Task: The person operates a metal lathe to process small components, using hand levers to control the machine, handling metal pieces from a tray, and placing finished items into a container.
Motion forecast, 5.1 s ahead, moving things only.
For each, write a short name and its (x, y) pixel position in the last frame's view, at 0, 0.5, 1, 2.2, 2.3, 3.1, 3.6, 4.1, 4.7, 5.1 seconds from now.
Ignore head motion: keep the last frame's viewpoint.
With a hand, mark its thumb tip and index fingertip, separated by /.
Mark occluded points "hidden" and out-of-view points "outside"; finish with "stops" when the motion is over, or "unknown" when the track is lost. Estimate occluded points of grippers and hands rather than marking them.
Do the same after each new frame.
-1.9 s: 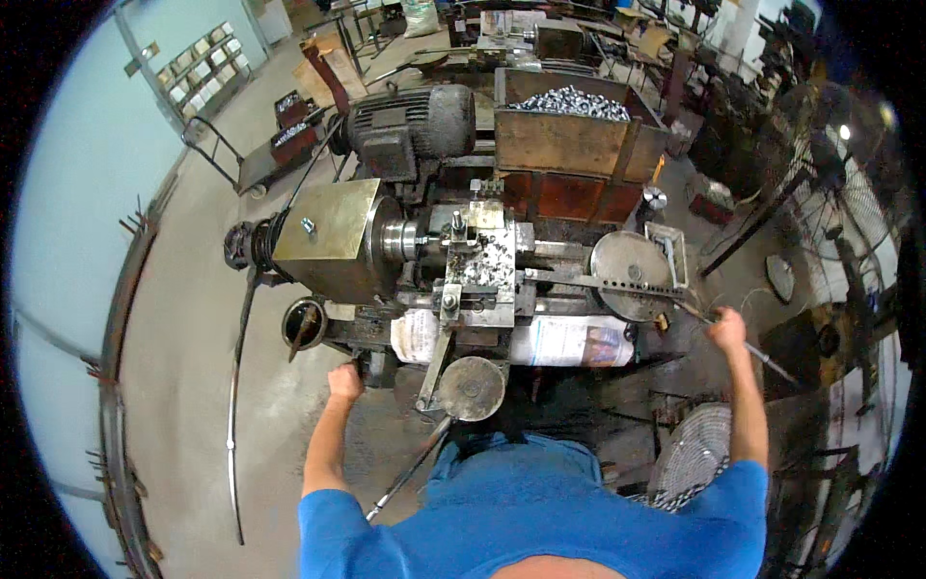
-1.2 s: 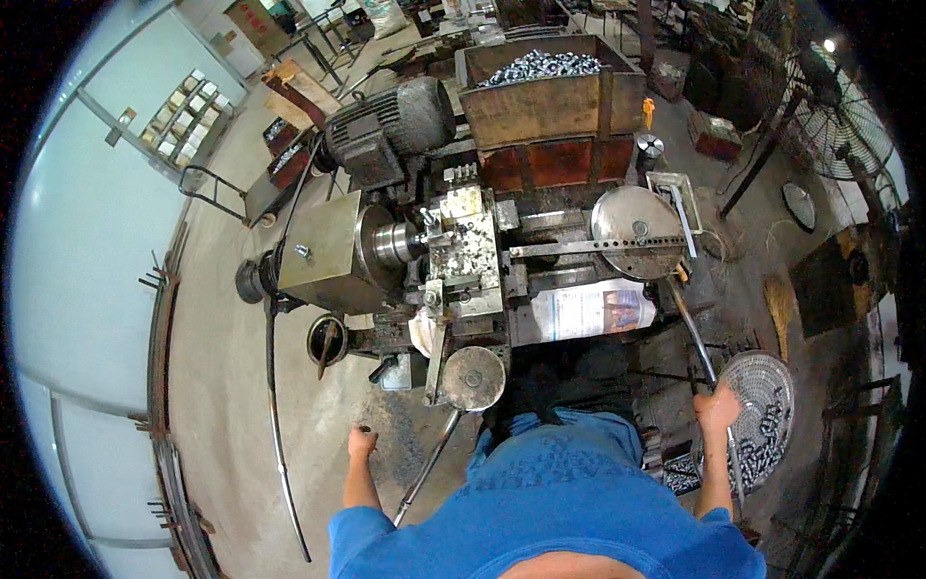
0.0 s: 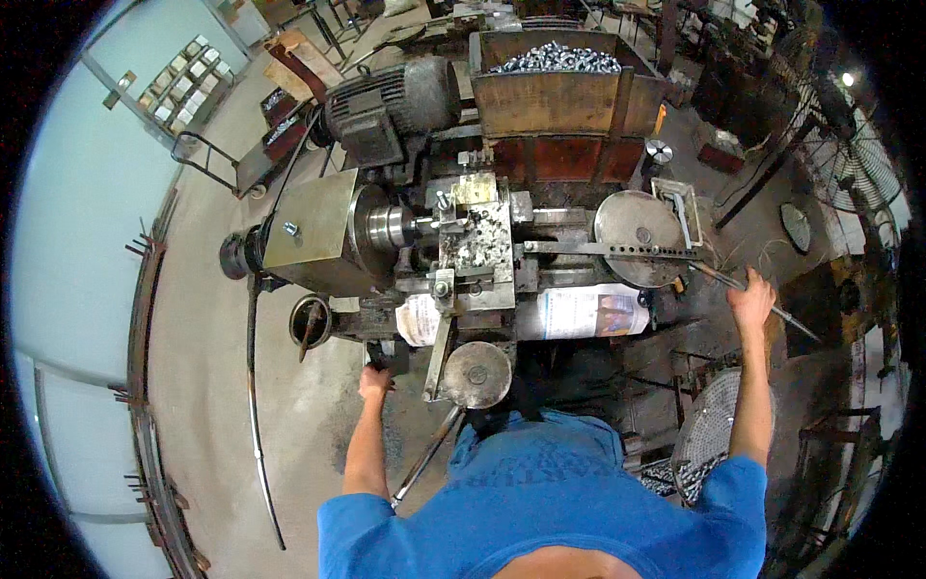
long bent chuck clamping lever: (252, 398) (252, 398) (252, 398) (290, 409) (287, 395) (264, 383) (252, 377) (282, 383) (297, 392) (300, 396)
left hand: (389, 366)/(385, 371) (376, 367)/(370, 367) (383, 368)/(369, 369) (304, 416)/(294, 425) (306, 414)/(297, 422) (307, 386)/(299, 382) (267, 389)/(265, 385) (294, 389)/(294, 392) (310, 416)/(291, 408) (306, 416)/(294, 415)
right hand: (736, 291)/(750, 265) (720, 283)/(725, 260) (688, 280)/(691, 260) (428, 252)/(425, 240) (430, 249)/(427, 239) (660, 387)/(671, 373) (738, 410)/(744, 411) (750, 378)/(750, 376) (447, 243)/(443, 227) (421, 240)/(421, 221)

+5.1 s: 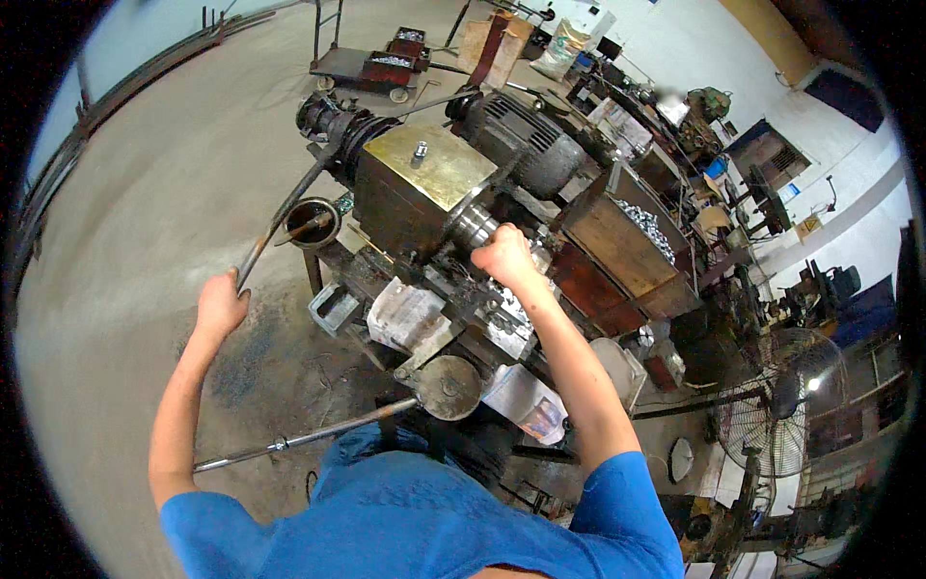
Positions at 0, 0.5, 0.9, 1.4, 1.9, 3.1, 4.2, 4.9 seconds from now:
steel carriage feed lever: (649, 475) (649, 475) (649, 475) (631, 485) (571, 524) (646, 477) stops
long bent chuck clamping lever: (243, 272) (202, 224) (189, 232) (189, 232) (189, 232) (189, 232) (256, 216) (252, 228)
short black switch handle: hidden hidden (320, 299) (276, 300) (259, 323) (305, 290) hidden hidden
left hand: (244, 295)/(233, 283) (183, 237)/(184, 229) (317, 318)/(312, 299) (280, 311)/(278, 297) (263, 335)/(263, 328) (311, 299)/(305, 286) (263, 255)/(259, 243) (261, 255)/(252, 254)
right hand: (484, 256)/(491, 245) (487, 264)/(491, 256) (607, 379)/(614, 364) (623, 493)/(637, 488) (550, 525)/(568, 526) (585, 344)/(602, 317) (618, 268)/(640, 248) (573, 562)/(574, 566)

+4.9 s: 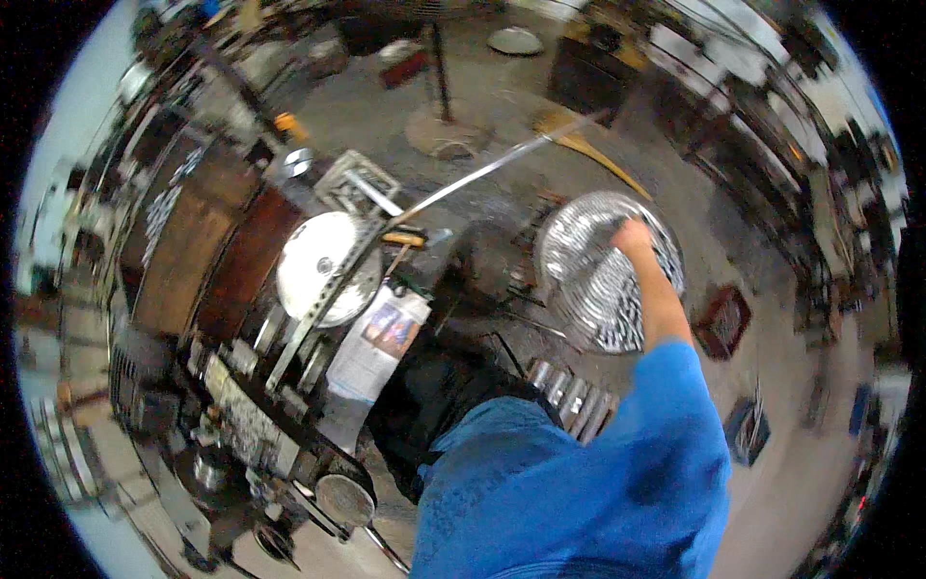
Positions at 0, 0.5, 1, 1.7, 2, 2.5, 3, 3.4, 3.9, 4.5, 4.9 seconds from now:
steel carriage feed lever: (495, 165) (495, 165) (495, 165) (495, 165) (495, 165) (495, 165) (495, 165) (495, 165) (514, 154) (543, 289) (538, 272)
short black switch handle: hidden hidden hidden hidden hidden hidden hidden (327, 534) (328, 530) (371, 548) (358, 545)
small metal workpiece: hidden hidden (312, 459) (300, 481) (219, 440) (217, 435) (214, 431) (222, 435) stops
left hand: outside outside (293, 498)/(307, 477) (286, 501)/(304, 498) (280, 557)/(257, 554) outside outside (330, 528)/(327, 530) (334, 531)/(324, 531) (377, 544)/(374, 543) (365, 542)/(359, 540)
right hand: (618, 235)/(624, 232) (613, 222)/(622, 222) (348, 479)/(314, 487) (344, 514)/(307, 511) (247, 461)/(234, 448) (232, 445)/(226, 434) (221, 456)/(219, 446) (251, 404)/(230, 398) (511, 169)/(511, 148) (546, 307)/(552, 284) (545, 283)/(548, 256)

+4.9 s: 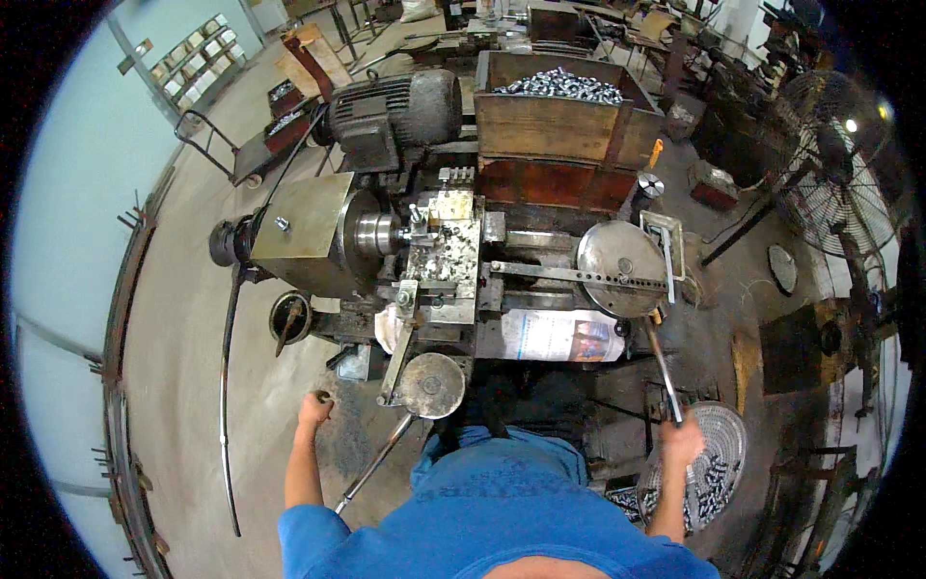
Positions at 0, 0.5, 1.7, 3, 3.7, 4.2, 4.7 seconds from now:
steel carriage feed lever: (676, 415) (733, 330) stops
long bent chuck clamping lever: (224, 391) (224, 391) (252, 377) (246, 365) (255, 371) (257, 393) (209, 379)
short black switch handle: (323, 397) (343, 361) hidden hidden hidden hidden hidden
small metal workpiece: hidden hidden hidden hidden (496, 270) (448, 244) (406, 223)
left hand: (331, 402)/(328, 395) (353, 360)/(339, 362) (264, 395)/(257, 399) (255, 380)/(253, 383) (270, 389)/(262, 388) (273, 416)/(262, 417) (209, 400)/(209, 397)
right hand: (671, 426)/(689, 414) (705, 331)/(726, 306) (409, 252)/(412, 244) (698, 448)/(698, 453) (499, 301)/(477, 267) (400, 252)/(405, 238) (396, 253)/(396, 242)

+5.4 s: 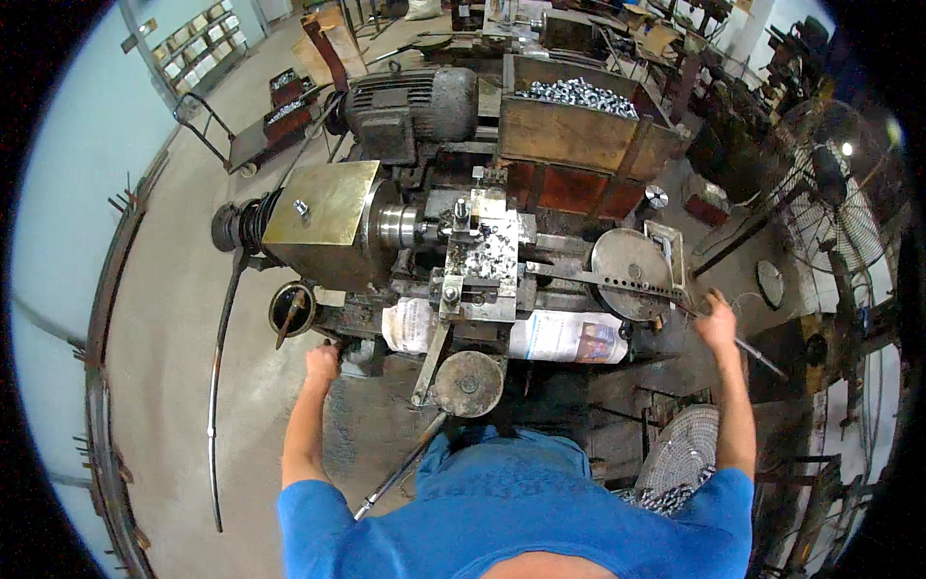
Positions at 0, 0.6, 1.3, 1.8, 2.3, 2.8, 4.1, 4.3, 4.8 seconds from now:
steel carriage feed lever: (732, 337) (681, 419) (715, 371) (733, 339) stops
long bent chuck clamping lever: (216, 376) (216, 376) (216, 376) (216, 376) (216, 376) (255, 377) (234, 369) (242, 372) (252, 376)
short black switch handle: (333, 346) (323, 426) (316, 380) (351, 354) hidden hidden hidden hidden hidden
left hand: (332, 362)/(331, 355) (331, 432)/(328, 425) (327, 385)/(321, 378) (363, 359)/(353, 365) (308, 353)/(298, 344) (272, 393)/(259, 402) (249, 383)/(246, 383) (256, 385)/(255, 390) (268, 387)/(267, 389)
right hand: (702, 320)/(706, 298) (672, 427)/(689, 418) (711, 377)/(728, 361) (697, 352)/(710, 333) (487, 264)/(480, 235) (432, 254)/(434, 243) (700, 470)/(703, 468) (698, 478)/(707, 474) (708, 445)/(710, 443)

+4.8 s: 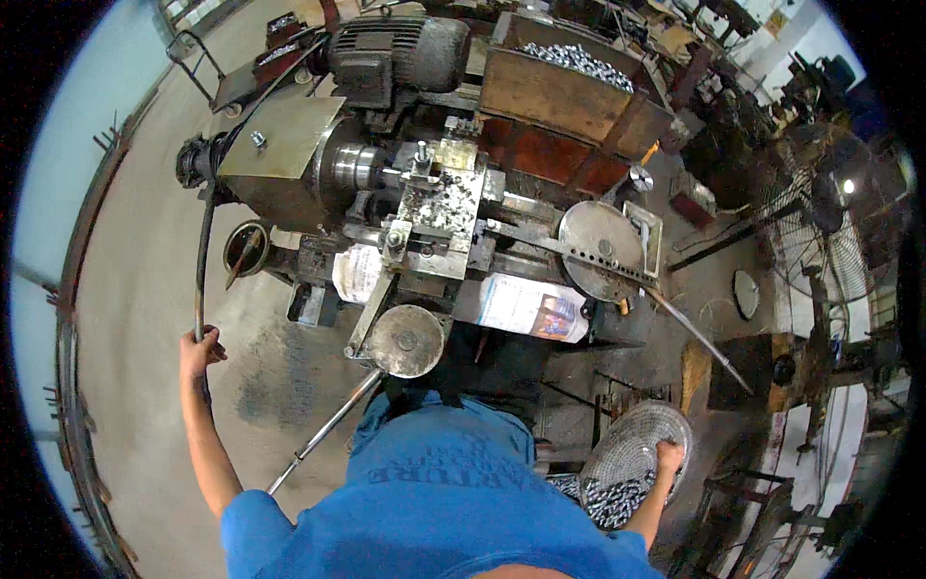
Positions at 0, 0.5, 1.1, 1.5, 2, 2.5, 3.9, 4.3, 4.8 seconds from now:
long bent chuck clamping lever: (200, 316) (206, 322) (209, 336) (164, 319) (169, 327) (169, 327) (169, 327) (169, 327) (198, 318)
short black switch handle: hidden hidden hidden hidden (295, 298) (255, 343) (302, 305) (280, 302) hidden
small metal workpiece: hidden (405, 168) (396, 165) (390, 163) (391, 173) (391, 173) (391, 173) (391, 173) (373, 169)
left hand: (214, 329)/(214, 330) (220, 348)/(210, 350) (219, 362)/(210, 360) (157, 340)/(156, 337) (296, 312)/(293, 299) (265, 349)/(259, 340) (312, 310)/(300, 314) (284, 306)/(275, 298) (212, 333)/(195, 340)
right hand: (662, 444)/(664, 442) (425, 211)/(421, 186) (383, 185)/(394, 169) (383, 187)/(385, 176) (607, 274)/(608, 254) (686, 361)/(698, 353) (671, 337)/(694, 315) (545, 240)/(550, 206) (384, 200)/(386, 190)

